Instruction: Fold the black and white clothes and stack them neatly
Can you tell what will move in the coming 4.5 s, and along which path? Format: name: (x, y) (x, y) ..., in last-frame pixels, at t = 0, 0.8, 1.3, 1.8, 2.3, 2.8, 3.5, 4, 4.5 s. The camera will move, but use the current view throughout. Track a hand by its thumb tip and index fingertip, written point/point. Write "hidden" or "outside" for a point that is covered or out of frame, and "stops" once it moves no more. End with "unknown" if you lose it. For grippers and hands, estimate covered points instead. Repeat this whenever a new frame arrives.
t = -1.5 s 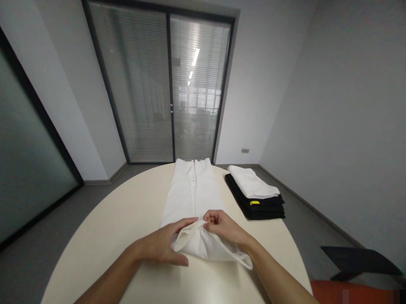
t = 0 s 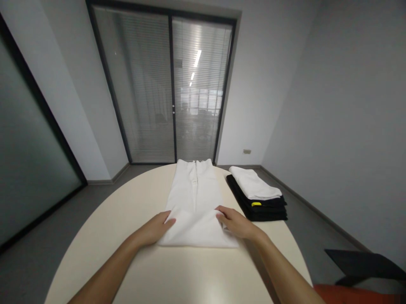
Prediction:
white shirt: (197, 208) (197, 218) (198, 235) (198, 232) (198, 242) (198, 244) (199, 248) stops
right hand: (217, 215)/(215, 219) (217, 211)/(215, 211) (231, 248)/(231, 248) (219, 211)/(216, 210) (222, 229)/(215, 226) (216, 216)/(213, 212) (221, 206)/(222, 193) (227, 202)/(226, 192) (227, 202)/(228, 193)

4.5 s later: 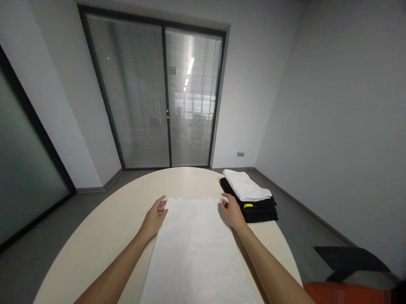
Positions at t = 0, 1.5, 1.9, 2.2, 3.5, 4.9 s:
white shirt: (195, 251) (196, 252) (196, 251) (195, 250) (193, 234) (195, 235)
left hand: (168, 209)/(166, 197) (185, 219)/(186, 204) (176, 213)/(174, 202) (164, 209)/(163, 198) (162, 199)/(163, 194) (172, 218)/(168, 223)
right hand: (221, 204)/(222, 195) (207, 211)/(210, 201) (210, 209)/(211, 200) (221, 207)/(221, 199) (226, 197)/(225, 197) (223, 223)/(228, 232)

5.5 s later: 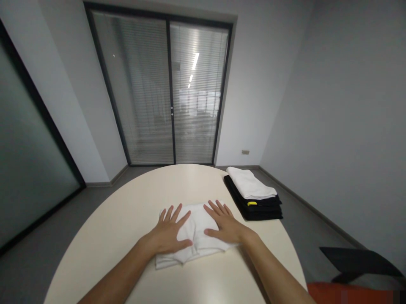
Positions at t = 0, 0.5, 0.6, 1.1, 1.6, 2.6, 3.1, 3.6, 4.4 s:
white shirt: (197, 234) (200, 246) (200, 246) (204, 239) (210, 237) (255, 172) (254, 185) (252, 190) (255, 188)
left hand: (191, 244)/(190, 212) (185, 219)/(187, 213) (189, 223)/(194, 212) (197, 249)/(201, 219) (198, 232)/(201, 212) (193, 222)/(191, 206) (193, 221)/(190, 207) (193, 222)/(193, 209) (185, 216)/(183, 203)
right hand: (206, 232)/(205, 205) (217, 212)/(225, 213) (216, 215)/(223, 214) (214, 212)/(222, 219) (219, 207)/(220, 203) (254, 149)/(253, 145) unknown

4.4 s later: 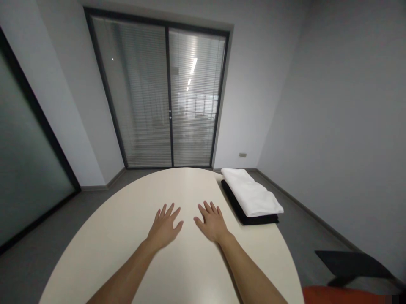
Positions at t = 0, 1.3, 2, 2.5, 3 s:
white shirt: (251, 193) (243, 190) (252, 175) (234, 201) (211, 236)
right hand: (195, 218)/(199, 204) (249, 178)/(251, 177) (244, 143)/(244, 144) unknown

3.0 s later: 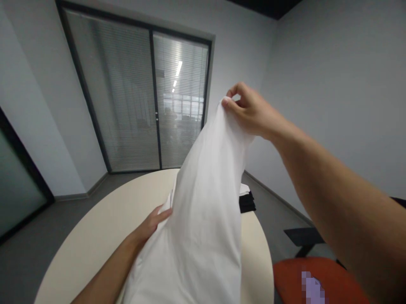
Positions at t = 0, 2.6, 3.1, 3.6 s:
white shirt: (200, 220) (121, 259) (121, 259) hidden
white garment: (244, 189) hidden hidden (149, 243)

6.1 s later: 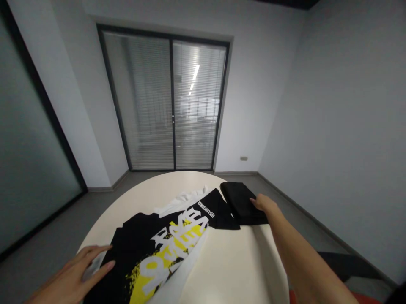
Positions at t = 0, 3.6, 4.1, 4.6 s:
dark navy-black garment: (243, 201) (85, 279) stops
plain black garment: (252, 222) (197, 193) (180, 199) (172, 201)
right hand: (250, 199)/(254, 201) (185, 13)/(196, 37) unknown

